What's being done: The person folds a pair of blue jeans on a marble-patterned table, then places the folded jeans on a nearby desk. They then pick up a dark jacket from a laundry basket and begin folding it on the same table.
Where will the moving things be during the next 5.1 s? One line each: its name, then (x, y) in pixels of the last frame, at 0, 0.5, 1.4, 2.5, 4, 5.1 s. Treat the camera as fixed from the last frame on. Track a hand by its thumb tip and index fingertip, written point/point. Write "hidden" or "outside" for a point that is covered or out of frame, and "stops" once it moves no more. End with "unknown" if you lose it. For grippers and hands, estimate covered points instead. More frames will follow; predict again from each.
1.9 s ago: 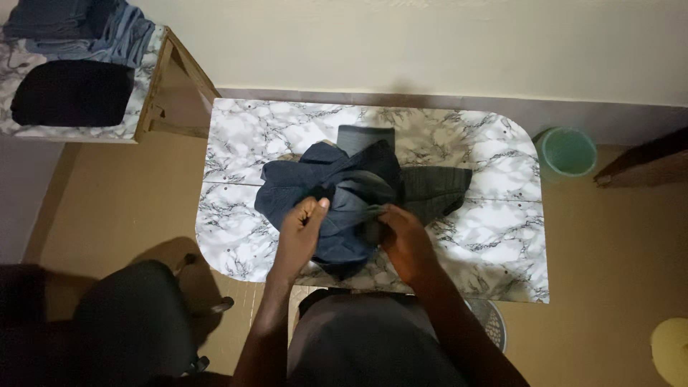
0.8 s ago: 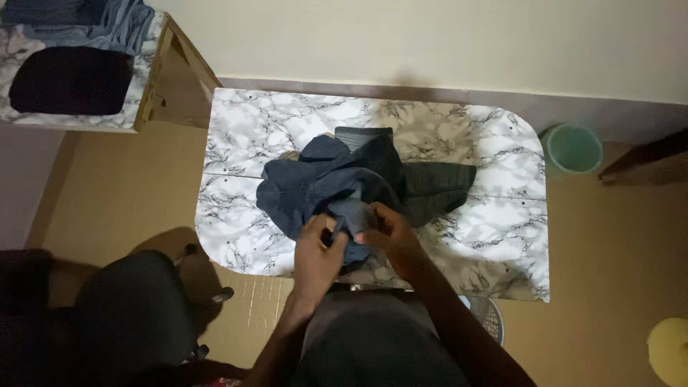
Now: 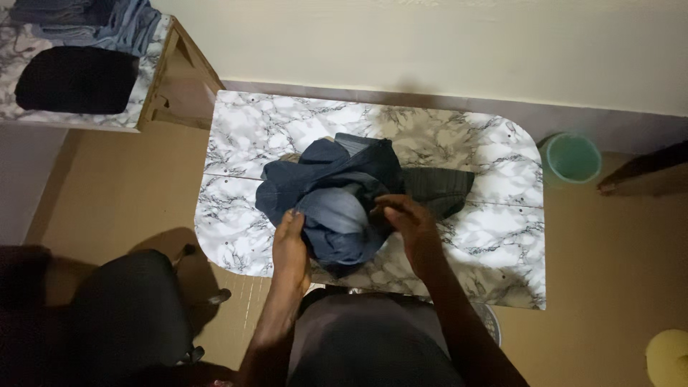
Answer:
left hand: (300, 214)/(307, 209) (297, 208)/(316, 210) (312, 233)/(319, 215) (313, 214)/(322, 211) (336, 213)/(340, 223) (354, 231)/(338, 222)
right hand: (387, 211)/(377, 203) (363, 238)/(368, 212) (401, 219)/(406, 200) (378, 221)/(373, 224) (363, 247)/(365, 230) (358, 232)/(367, 207)

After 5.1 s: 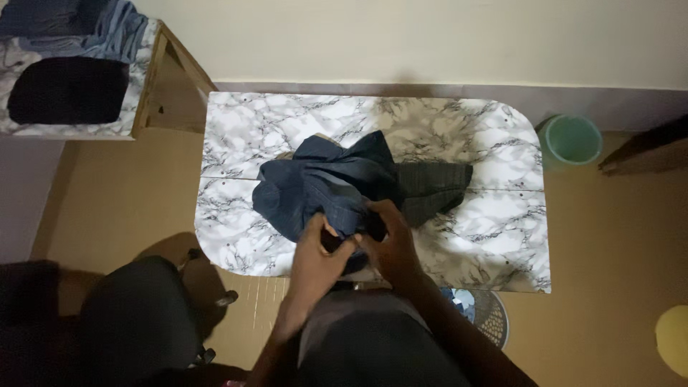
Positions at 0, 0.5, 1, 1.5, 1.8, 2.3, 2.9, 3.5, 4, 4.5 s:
blue jeans: (340, 193) (336, 195) (336, 201) (341, 207) (334, 207) (337, 208) (337, 193) (327, 184) (321, 181) (318, 184)
left hand: (351, 234)/(335, 225) (303, 217)/(312, 210) (309, 207)/(316, 215) (314, 209)/(332, 213) (313, 212)/(319, 226) (330, 200)/(330, 221) (289, 167)/(303, 176) (319, 200)/(314, 200) (305, 222)/(302, 201) (304, 220)/(311, 205)
right hand: (356, 234)/(364, 209) (359, 222)/(354, 212) (375, 219)/(366, 198) (384, 199)/(390, 201) (361, 230)/(368, 247) (369, 227)/(371, 232) (420, 209)/(422, 212) (354, 236)/(362, 230) (344, 225)/(345, 219) (327, 243)/(336, 208)

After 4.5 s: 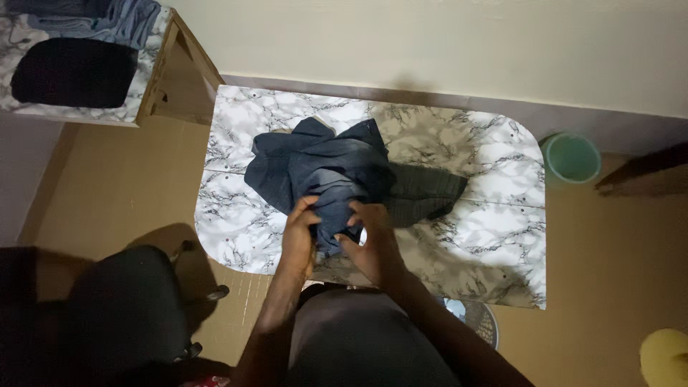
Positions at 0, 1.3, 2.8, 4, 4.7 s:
left hand: (316, 217)/(324, 203) (334, 211)/(326, 224) (331, 235)/(324, 241) (307, 211)/(309, 209) (322, 210)/(323, 219)
right hand: (338, 240)/(350, 206) (374, 233)/(383, 221) (380, 213)/(382, 208) (364, 232)/(374, 232) (375, 231)/(375, 232)

